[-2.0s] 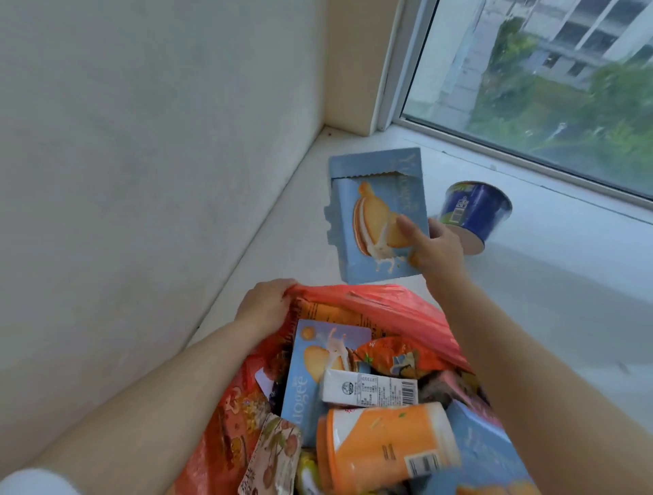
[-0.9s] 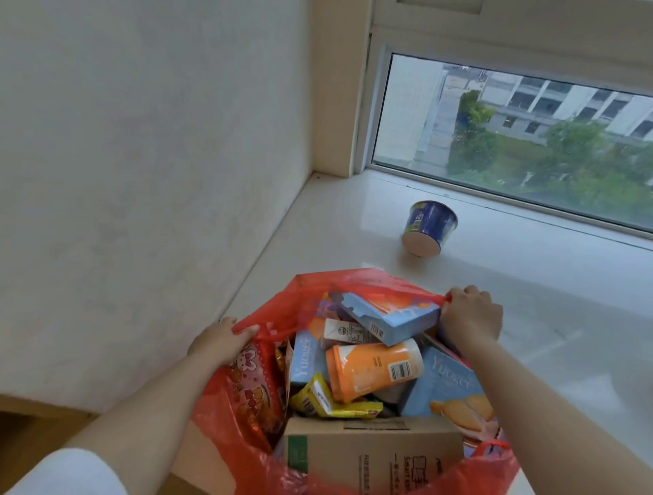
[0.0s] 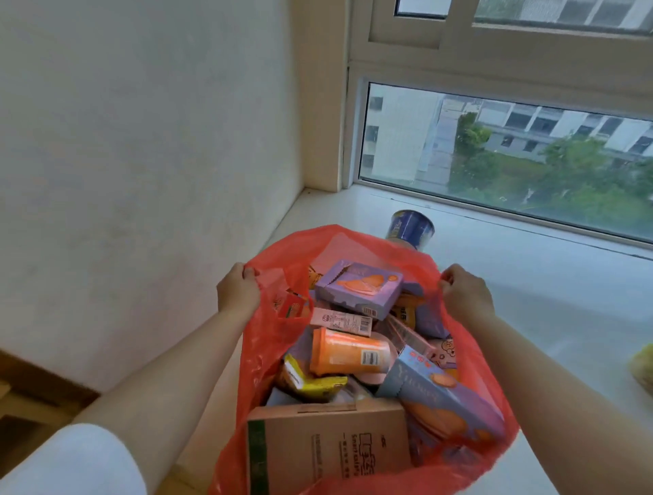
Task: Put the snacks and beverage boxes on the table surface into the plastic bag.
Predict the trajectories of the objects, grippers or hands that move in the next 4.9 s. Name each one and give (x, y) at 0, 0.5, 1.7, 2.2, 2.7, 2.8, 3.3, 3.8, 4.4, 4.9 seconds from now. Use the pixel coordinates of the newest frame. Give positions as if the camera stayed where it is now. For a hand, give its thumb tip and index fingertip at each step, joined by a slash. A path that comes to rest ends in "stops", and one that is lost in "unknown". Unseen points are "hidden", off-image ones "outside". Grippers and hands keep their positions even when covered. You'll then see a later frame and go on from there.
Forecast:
red plastic bag: (367, 367) (365, 344) (329, 345) stops
yellow instant noodle cup: (644, 367) (644, 367) (644, 367) (644, 367) (646, 362) (642, 360) (594, 358) (578, 359) (524, 337) (463, 301)
left hand: (246, 266)/(255, 272) (245, 404)/(235, 399) (524, 348)/(520, 317) outside/(646, 323) (577, 399)/(550, 361) (562, 411)/(537, 366) (554, 417)/(533, 367) (554, 420)/(535, 368) (528, 316)/(516, 293) (442, 252)/(434, 235)
right hand: (442, 280)/(443, 279) outside/(380, 478) (643, 425)/(642, 413) outside outside outside outside/(646, 361) outside (598, 351)/(599, 366) (516, 293)/(521, 308)

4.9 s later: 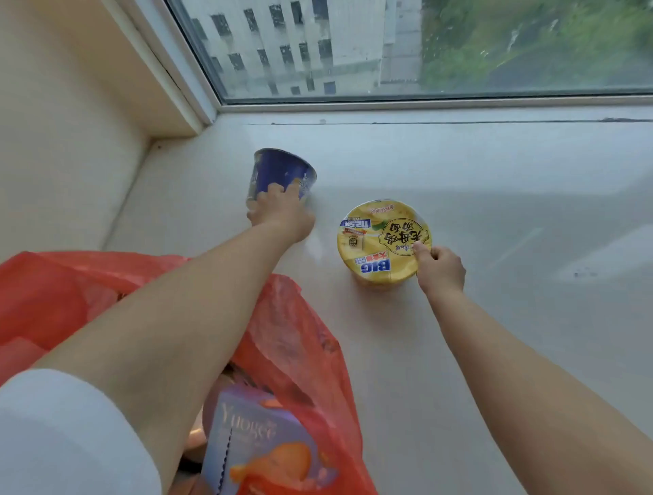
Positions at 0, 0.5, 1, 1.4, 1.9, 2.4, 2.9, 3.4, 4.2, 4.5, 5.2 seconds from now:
blue instant noodle cup: (281, 181) (285, 184) (258, 214) (281, 232) (295, 229) (268, 220) outside outside outside outside hidden
yellow instant noodle cup: (383, 244) (362, 212) (364, 212) (359, 219) (376, 227) (394, 220) (363, 351) outside (208, 418) (225, 416) (187, 436)
left hand: (305, 210)/(295, 183) (296, 175)/(279, 150) (253, 202)/(219, 198) (267, 222)/(241, 228) (270, 223)/(265, 241) (242, 205)/(232, 231) outside outside outside (1, 453)/outside outside/(165, 392)
right hand: (419, 242)/(425, 266) (392, 208)/(395, 230) (393, 208)/(396, 229) (381, 220)/(379, 242) (392, 238)/(383, 252) (425, 229)/(412, 249) (480, 469)/outside outside (224, 469)/outside (236, 475)/outside outside

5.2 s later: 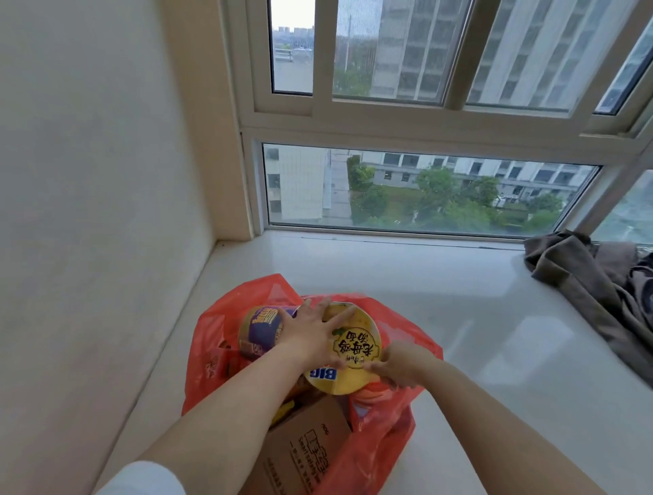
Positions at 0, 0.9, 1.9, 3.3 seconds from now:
red plastic bag: (311, 393) (300, 385) (309, 389) (319, 401)
yellow instant noodle cup: (342, 349) (357, 350) (367, 356) (367, 356)
left hand: (349, 364)/(352, 305) (349, 372)/(363, 312) (226, 409)/(213, 373) (301, 286)/(312, 279)
right hand: (368, 356)/(385, 375) (423, 288)/(409, 299) (394, 292)/(395, 302) (467, 353)/(458, 341)

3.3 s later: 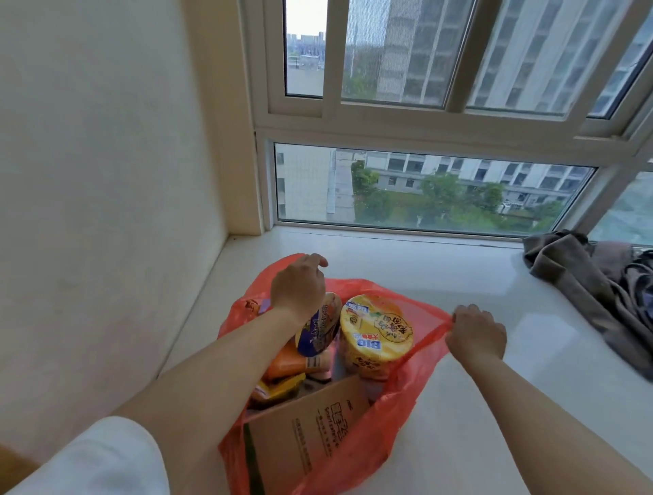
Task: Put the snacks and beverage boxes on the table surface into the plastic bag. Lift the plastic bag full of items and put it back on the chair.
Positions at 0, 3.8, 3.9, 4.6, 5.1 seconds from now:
red plastic bag: (326, 378) (341, 421) (335, 452) outside outside
left hand: (314, 263)/(323, 258) (245, 190)/(272, 188) (215, 199)/(241, 190) unknown
right hand: (462, 326)/(455, 318) (372, 191)/(373, 219) (359, 193)/(365, 228) unknown

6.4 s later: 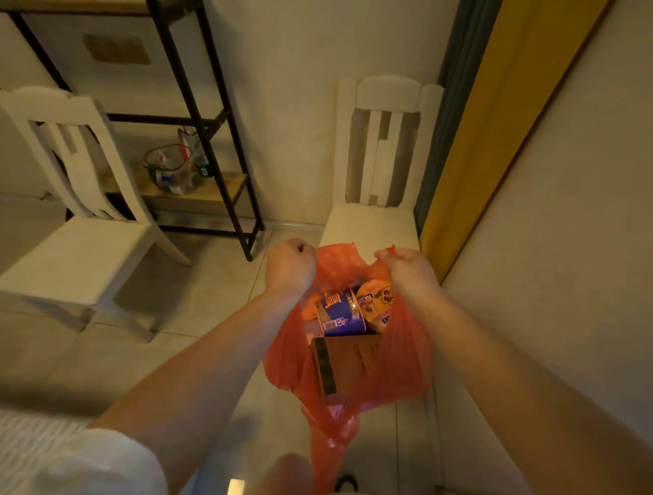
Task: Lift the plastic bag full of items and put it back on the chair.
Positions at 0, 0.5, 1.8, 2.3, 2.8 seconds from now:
red plastic bag: (349, 337) (363, 235) (390, 148) (385, 156) (382, 165)
left hand: (308, 247)/(317, 255) (341, 137)/(348, 148) (376, 96)/(379, 105) (372, 116)/(373, 125) (367, 132)/(366, 136)
right hand: (380, 246)/(372, 252) (411, 136)/(392, 143) (425, 102)/(414, 106) (419, 121)/(411, 126) (417, 137)/(414, 146)

